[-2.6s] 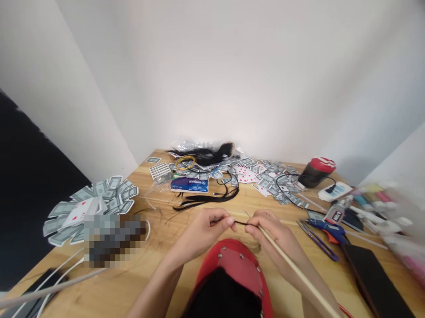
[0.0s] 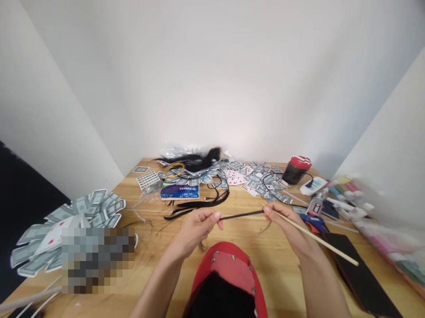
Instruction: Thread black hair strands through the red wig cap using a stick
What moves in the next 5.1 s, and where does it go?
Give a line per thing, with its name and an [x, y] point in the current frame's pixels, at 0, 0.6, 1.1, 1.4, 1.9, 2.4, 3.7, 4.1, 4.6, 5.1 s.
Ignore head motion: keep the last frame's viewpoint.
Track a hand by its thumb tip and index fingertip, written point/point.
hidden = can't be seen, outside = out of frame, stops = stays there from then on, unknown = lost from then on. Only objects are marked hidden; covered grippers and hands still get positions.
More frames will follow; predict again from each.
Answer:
long wooden stick: [312, 236] [272, 257] [272, 251] [274, 262] [301, 249] hidden [269, 265] [289, 247] [256, 258] [254, 253]
thin strand of black hair: [240, 215] [208, 199] [238, 219] [231, 224] [236, 223] [171, 219] [230, 223] [231, 221] [221, 216] [217, 223]
left hand: [224, 211]/[220, 229] [207, 196]/[203, 209] [234, 213]/[229, 229] [232, 212]/[229, 229] [225, 219]/[221, 236] [182, 190]/[178, 203] [228, 211]/[227, 230] [226, 217]/[222, 232] [220, 214]/[220, 226] [229, 219]/[228, 233]
right hand: [265, 205]/[270, 219] [243, 215]/[245, 224] [244, 214]/[243, 210] [235, 221]/[234, 227] [253, 216]/[258, 228] unknown

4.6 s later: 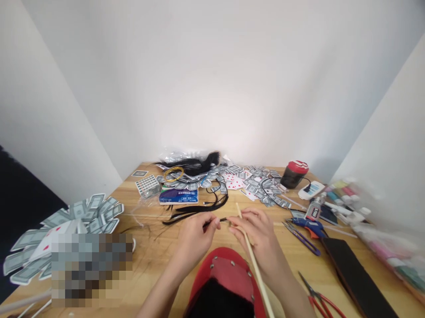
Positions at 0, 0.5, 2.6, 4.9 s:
left hand: [219, 219]/[219, 230] [228, 224]/[227, 238] unknown
right hand: [233, 224]/[227, 220] [231, 228]/[225, 230] unknown

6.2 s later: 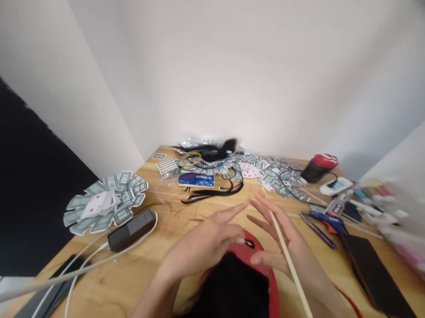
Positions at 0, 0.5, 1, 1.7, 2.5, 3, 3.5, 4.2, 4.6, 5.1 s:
long wooden stick: [290, 262] [290, 272] [304, 300] [308, 256] [309, 277] [311, 282] [307, 278] [310, 273] [309, 265] [308, 279]
left hand: [240, 234]/[249, 251] [224, 260]/[232, 289] [224, 293]/[246, 310] [241, 293]/[249, 308] unknown
right hand: [247, 252]/[253, 196] [249, 240]/[243, 214] [254, 249]/[240, 238] [245, 248]/[247, 253] [244, 255]/[244, 258] [245, 256]/[245, 260] [244, 255]/[245, 259] [243, 252]/[241, 257] [244, 252]/[243, 255] [244, 253]/[245, 259]

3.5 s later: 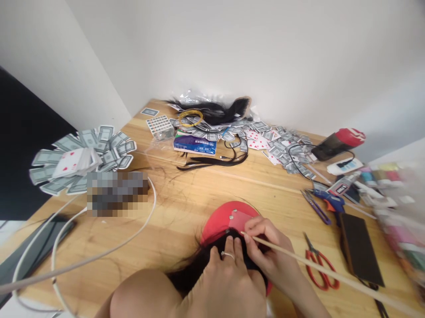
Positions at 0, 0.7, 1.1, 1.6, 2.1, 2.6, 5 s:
long wooden stick: [329, 273] [333, 267] [334, 260] [331, 274] [336, 258] [335, 251] [309, 260]
left hand: [238, 277]/[245, 272] [245, 278]/[246, 268] [248, 279]/[247, 267] [247, 274]/[248, 264] stops

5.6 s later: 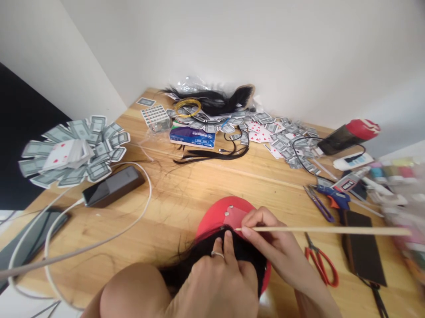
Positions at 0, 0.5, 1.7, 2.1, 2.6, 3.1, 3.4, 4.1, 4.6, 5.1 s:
long wooden stick: [323, 230] [307, 219] [292, 210] [291, 208] [293, 213] [307, 229] [305, 224] [301, 228] [306, 233] [308, 239]
thin strand of black hair: hidden [246, 240] hidden hidden [224, 236] [220, 233] [220, 231] [217, 221] [215, 218] [214, 226]
left hand: [231, 273]/[234, 271] [227, 238]/[243, 249] [224, 230]/[224, 234] [219, 235]/[213, 243] [224, 238]/[232, 245] [220, 230]/[231, 239] [220, 228]/[228, 237] [215, 220]/[224, 225] [215, 218]/[221, 223] [214, 225]/[219, 234]
right hand: [243, 225]/[245, 232] [245, 225]/[248, 234] [251, 219]/[247, 227] [250, 215]/[247, 224] [254, 218]/[250, 225] [252, 227]/[250, 234] [254, 223]/[251, 231] [249, 224]/[246, 231] [250, 227]/[246, 233] [252, 227]/[245, 236]

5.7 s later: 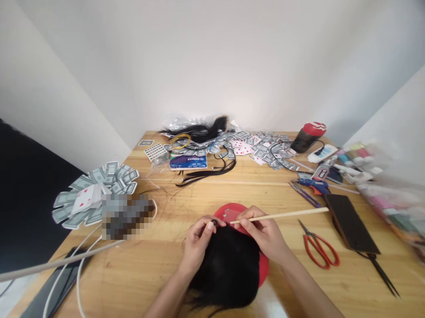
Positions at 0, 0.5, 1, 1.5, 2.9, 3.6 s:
long wooden stick: [279, 216] [278, 215] [277, 214] [269, 205] [267, 199] [355, 233]
thin strand of black hair: [214, 223] [213, 221] [212, 221] [212, 220] [185, 224] [198, 219]
left hand: [212, 221]/[215, 234] [212, 220]/[214, 233] [213, 219]/[214, 232] [212, 218]/[213, 230] [183, 200]/[185, 209] [203, 208]/[202, 218]
right hand: [240, 217]/[239, 227] [240, 218]/[239, 226] [239, 219]/[239, 225] [239, 214]/[240, 224] [241, 207]/[245, 219] [269, 183]/[257, 180]

